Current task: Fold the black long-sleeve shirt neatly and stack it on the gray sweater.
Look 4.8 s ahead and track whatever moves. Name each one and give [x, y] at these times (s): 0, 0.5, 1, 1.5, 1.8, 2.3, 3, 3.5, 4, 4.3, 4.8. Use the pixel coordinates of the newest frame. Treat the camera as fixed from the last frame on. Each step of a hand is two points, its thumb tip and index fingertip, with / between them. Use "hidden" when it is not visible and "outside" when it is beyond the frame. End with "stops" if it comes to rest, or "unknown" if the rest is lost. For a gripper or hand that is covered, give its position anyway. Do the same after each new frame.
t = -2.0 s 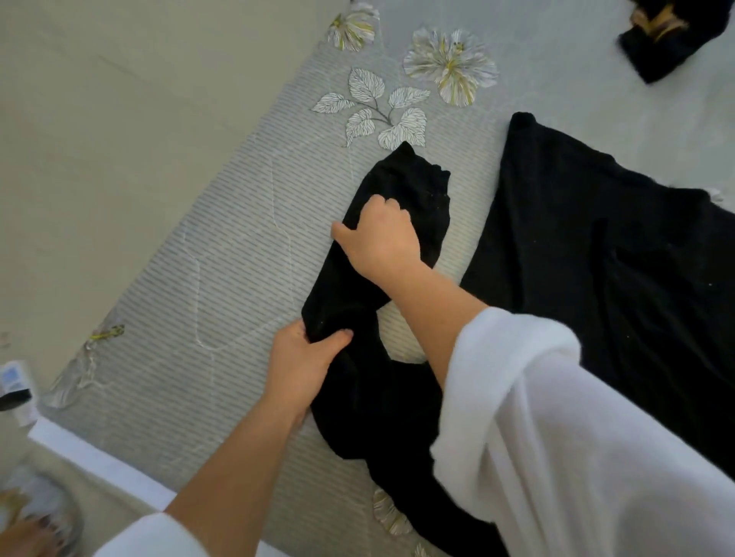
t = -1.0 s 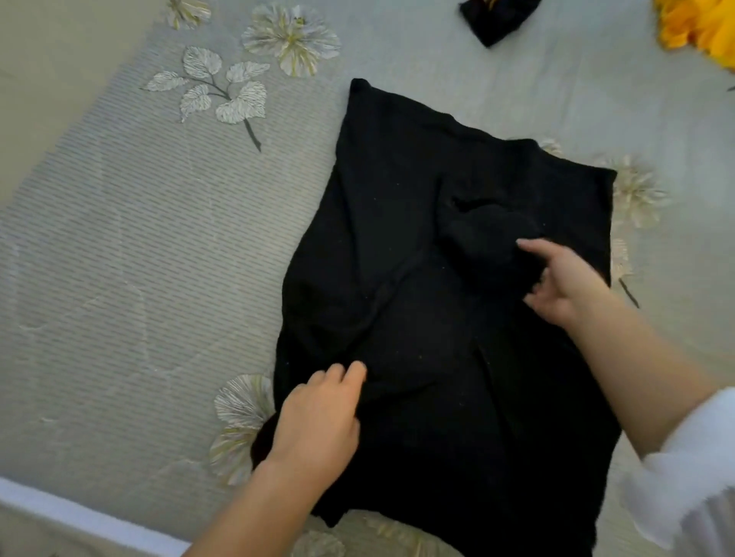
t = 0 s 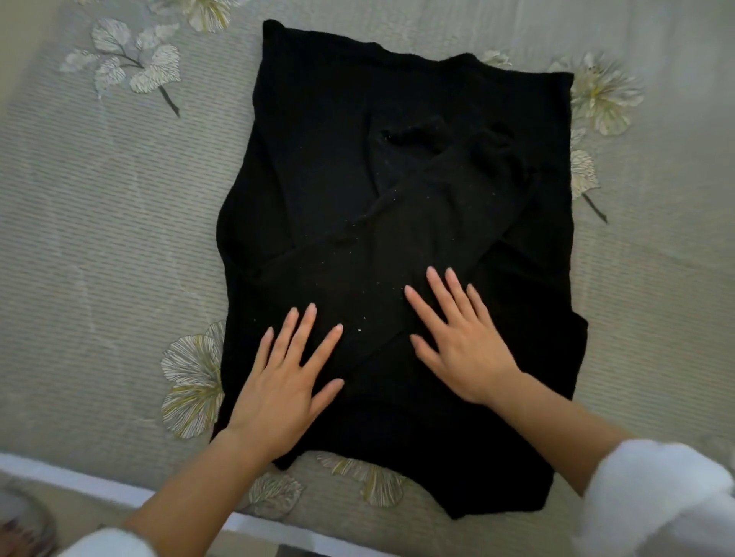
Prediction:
plain black long-sleeve shirt: [402, 258] [400, 271] [398, 288] [398, 428] [410, 377] [398, 336] [397, 324] [376, 323] [394, 324] [370, 332] [280, 307]
left hand: [342, 376]/[336, 320] [233, 498]/[303, 418] [268, 415]/[287, 434] [212, 519]/[260, 509] [228, 296]/[256, 275] [258, 212]/[263, 208] [348, 303]/[344, 261] [401, 357]/[394, 309] [405, 356]/[398, 306] [373, 326]/[391, 305] [200, 331]/[234, 332]
right hand: [413, 335]/[413, 283] [479, 505]/[471, 419] [526, 448]/[491, 393] [571, 532]/[536, 518] [570, 360]/[561, 356] [564, 262]/[562, 251] [448, 312]/[464, 271] [551, 381]/[592, 355] [560, 375]/[540, 366] [472, 350]/[446, 309] [223, 357]/[229, 333]

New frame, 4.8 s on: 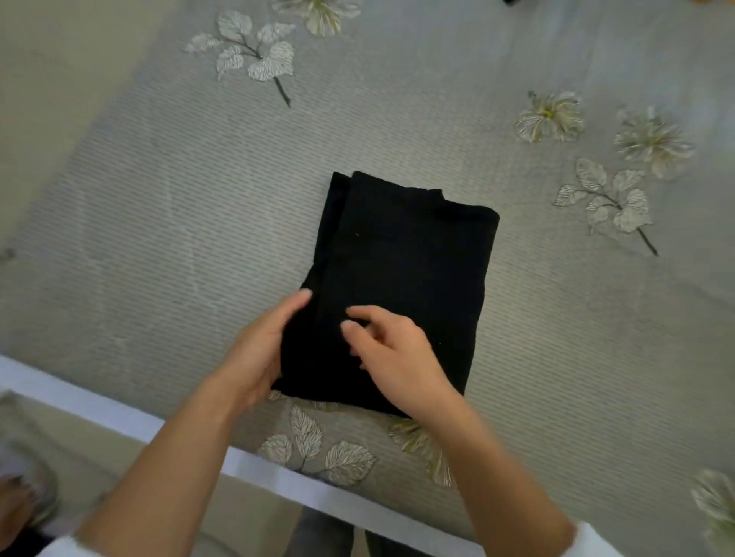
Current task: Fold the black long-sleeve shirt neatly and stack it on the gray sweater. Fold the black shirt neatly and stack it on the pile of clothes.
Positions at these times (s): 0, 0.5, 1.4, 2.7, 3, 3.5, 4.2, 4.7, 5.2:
plain black long-sleeve shirt: [390, 287] [388, 304] [464, 327] outside outside outside outside outside outside
left hand: [317, 298]/[337, 305] [312, 348]/[308, 343] [420, 301]/[420, 258] outside outside outside outside outside [653, 531]/[572, 404]
right hand: [343, 323]/[340, 304] [428, 362]/[451, 340] [486, 358]/[512, 323] outside outside outside outside outside outside

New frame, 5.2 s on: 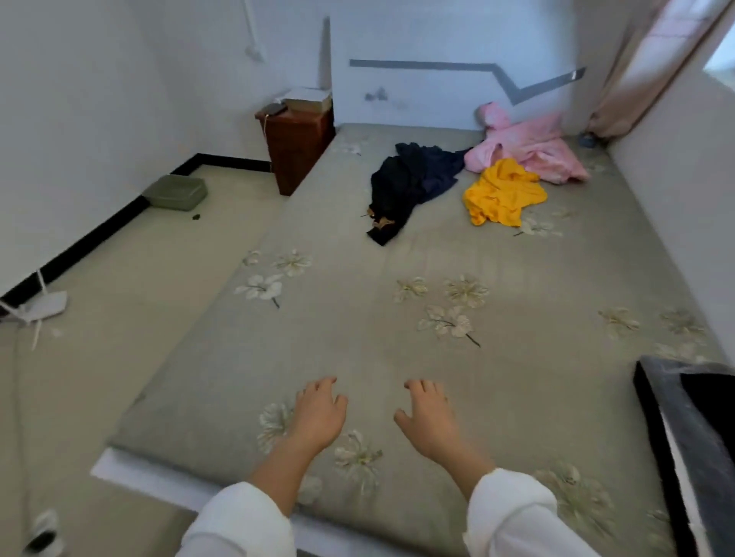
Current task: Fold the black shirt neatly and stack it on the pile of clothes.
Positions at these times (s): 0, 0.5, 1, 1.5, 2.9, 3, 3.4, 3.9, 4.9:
black collared shirt with orange lining: [393, 199] [393, 199] [393, 199] [393, 199] [393, 199] [393, 199] [393, 199] [393, 199] [348, 132]
left hand: [338, 392]/[331, 374] [69, 404]/[72, 388] outside outside [265, 142]/[275, 143] [276, 142]/[285, 144] [327, 167]/[336, 170] [365, 201]/[381, 199] [336, 121]/[339, 132]
right hand: [395, 404]/[405, 378] [130, 393]/[148, 365] [8, 320]/[28, 301] outside/[8, 246] [277, 158]/[292, 162] [286, 160]/[301, 163] [336, 189]/[347, 196] [375, 214]/[392, 210] [347, 91]/[350, 91]

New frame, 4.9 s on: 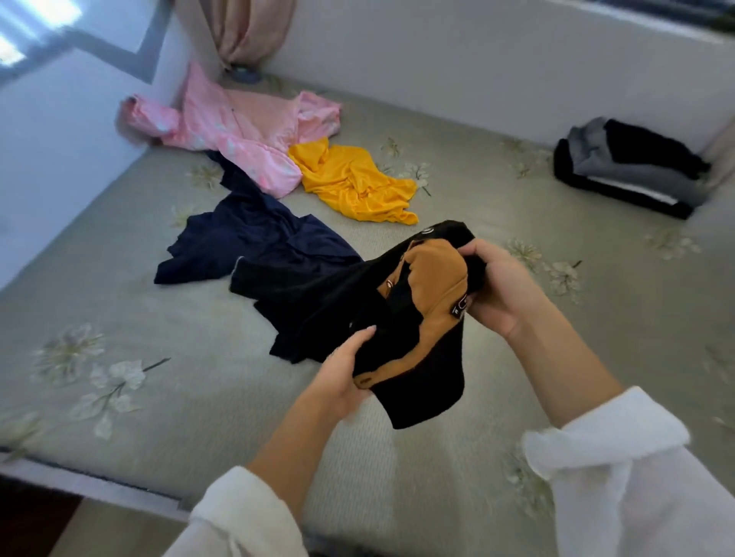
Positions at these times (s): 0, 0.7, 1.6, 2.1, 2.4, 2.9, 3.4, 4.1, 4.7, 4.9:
black collared shirt with orange lining: [373, 316] [571, 330] [621, 354] [641, 221] [530, 324] [490, 361] [493, 377] [485, 382] [490, 377] [488, 358]
left hand: [378, 332]/[388, 333] [554, 228]/[562, 166] [522, 155]/[521, 159] [512, 152]/[518, 140] [428, 339]/[437, 335] [419, 466]/[422, 457] [465, 451]/[462, 451] [448, 474]/[434, 484] [462, 314]/[461, 314] [460, 276]/[456, 272]
right hand: [454, 253]/[443, 248] outside outside outside [686, 395]/[678, 360] [522, 490]/[518, 479] [525, 489]/[528, 477] [517, 535]/[511, 519] [539, 342]/[536, 340] [540, 304]/[542, 296]

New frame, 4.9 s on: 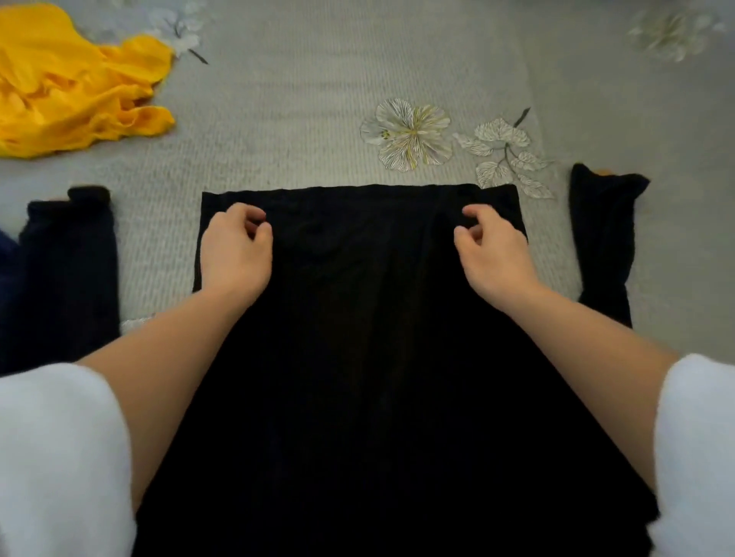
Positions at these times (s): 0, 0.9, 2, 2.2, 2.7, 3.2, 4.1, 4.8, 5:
black collared shirt with orange lining: [367, 390] [361, 355] [366, 395] [371, 395] [376, 417] [375, 463] [373, 442] [343, 439] [333, 445]
left hand: [263, 220]/[260, 210] [274, 200]/[255, 177] [527, 465]/[514, 403] [533, 468]/[518, 403] [549, 472]/[528, 401] outside/[578, 546] [352, 420]/[341, 359] [31, 461]/[36, 470] outside
right hand: [458, 226]/[461, 206] [460, 211]/[476, 180] outside outside outside [567, 381]/[529, 340] [460, 523]/[451, 444] outside/[248, 487] outside/[246, 483]

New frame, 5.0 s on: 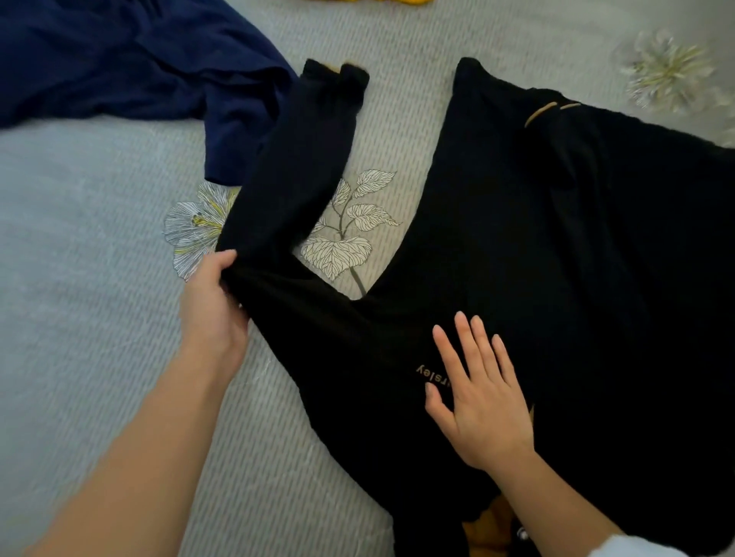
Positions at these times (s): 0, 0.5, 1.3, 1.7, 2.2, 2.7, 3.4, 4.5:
black collared shirt with orange lining: [534, 322] [553, 314] [545, 315] [540, 316] [541, 323] [542, 358] [573, 463] [550, 426]
left hand: [240, 253]/[250, 244] [492, 348]/[486, 331] [437, 386]/[458, 329] [437, 386]/[458, 334] [438, 384]/[460, 334] [392, 503]/[433, 445] outside [445, 388]/[425, 350]
right hand: [430, 379]/[442, 326] [551, 342]/[556, 308] [637, 235]/[627, 233] [692, 222]/[688, 225] [663, 263]/[705, 239] outside/[621, 539] outside [624, 428]/[689, 383]

